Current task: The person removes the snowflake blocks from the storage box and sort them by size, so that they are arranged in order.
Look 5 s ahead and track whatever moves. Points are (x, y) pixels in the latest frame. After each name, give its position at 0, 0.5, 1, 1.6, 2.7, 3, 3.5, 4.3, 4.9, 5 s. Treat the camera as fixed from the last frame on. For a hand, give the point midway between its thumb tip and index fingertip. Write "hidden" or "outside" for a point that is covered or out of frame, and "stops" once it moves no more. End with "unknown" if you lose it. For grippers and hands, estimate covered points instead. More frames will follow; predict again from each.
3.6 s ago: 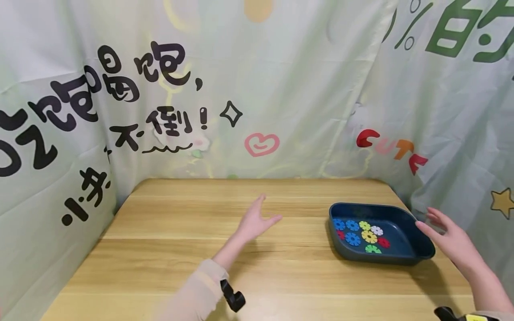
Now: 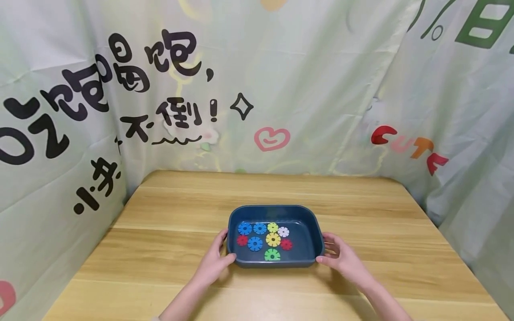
dark blue storage box: (275, 236) (252, 243) (244, 246) stops
large yellow snowflake block: (273, 240) (254, 247) (246, 249) stops
large blue snowflake block: (255, 243) (234, 250) (227, 254) (223, 256) stops
large green snowflake block: (272, 255) (250, 264) (243, 266) (239, 270) stops
large blue snowflake block: (245, 228) (226, 234) (218, 237) stops
left hand: (235, 243) (212, 250) (202, 253) stops
right hand: (323, 248) (303, 256) (294, 260) (292, 263) (258, 223) (243, 232) (235, 242) (244, 254) (246, 250) (247, 247)

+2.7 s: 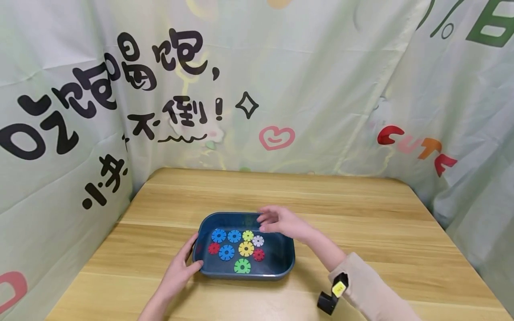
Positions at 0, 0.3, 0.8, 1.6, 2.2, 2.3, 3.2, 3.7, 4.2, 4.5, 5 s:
large yellow snowflake block: (247, 249) (247, 249) (247, 249) (246, 250) (247, 251) (247, 249) (290, 222) (309, 240) (310, 252) stops
right hand: (262, 222) (246, 231) (239, 240) (247, 252) (249, 248) (250, 245) (297, 221) (316, 238) (316, 249) stops

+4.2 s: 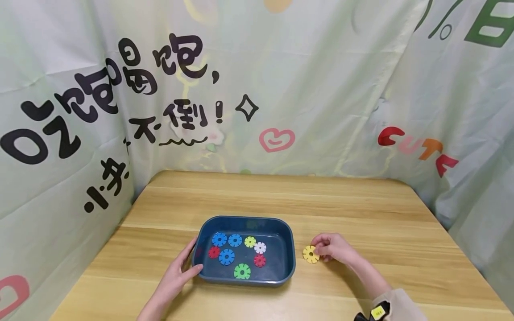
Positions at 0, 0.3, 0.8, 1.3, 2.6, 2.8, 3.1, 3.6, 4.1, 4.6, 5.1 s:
large blue snowflake block: (226, 257) (226, 257) (226, 257) (226, 257) (226, 257) (226, 257) (226, 258) (226, 259) (229, 259) (237, 249) (261, 231)
right hand: (317, 251) (316, 253) (316, 254) (313, 236) (230, 243) (228, 249) (228, 254) (228, 260) (234, 258) (242, 246) (267, 229)

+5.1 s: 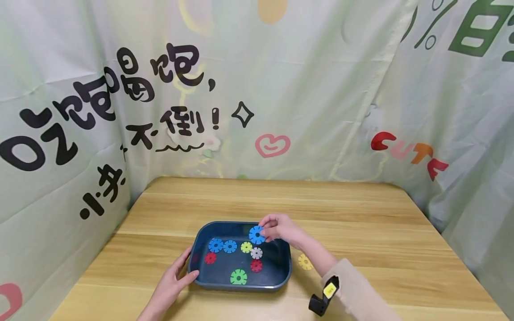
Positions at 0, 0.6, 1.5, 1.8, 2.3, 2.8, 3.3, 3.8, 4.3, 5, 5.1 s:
large blue snowflake block: (257, 235) (305, 235) (323, 262) stops
right hand: (263, 233) (312, 235) (330, 260) (331, 262) (331, 260) (324, 243) (301, 231) (259, 238) (238, 264) (242, 278) (242, 276)

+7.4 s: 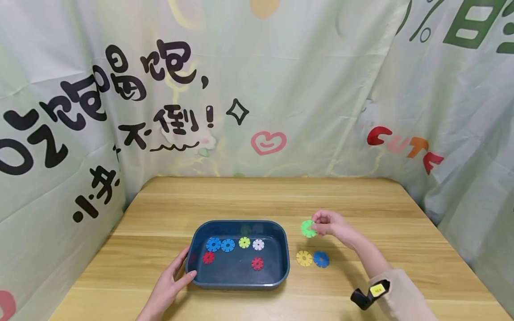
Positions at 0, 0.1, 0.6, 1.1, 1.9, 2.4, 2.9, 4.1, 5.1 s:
large green snowflake block: (308, 228) (316, 232) (341, 253) (339, 259) stops
right hand: (316, 228) (324, 232) (349, 251) (347, 257) (345, 251) (338, 232) (304, 220) (231, 241) (219, 247)

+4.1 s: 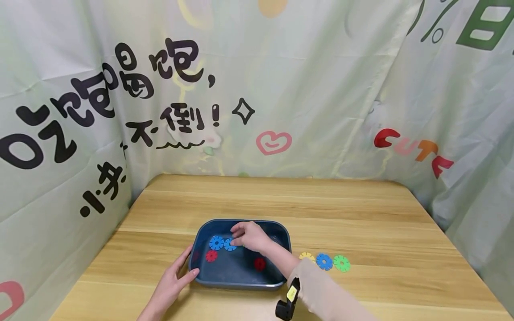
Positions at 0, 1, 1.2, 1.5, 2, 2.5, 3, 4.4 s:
large blue snowflake block: (216, 243) (216, 243) (216, 243) (216, 243) (213, 244) (214, 248) (217, 248) (276, 220)
right hand: (234, 240) (222, 246) (222, 244) (215, 241) (215, 243) (216, 249) (218, 246) (280, 218)

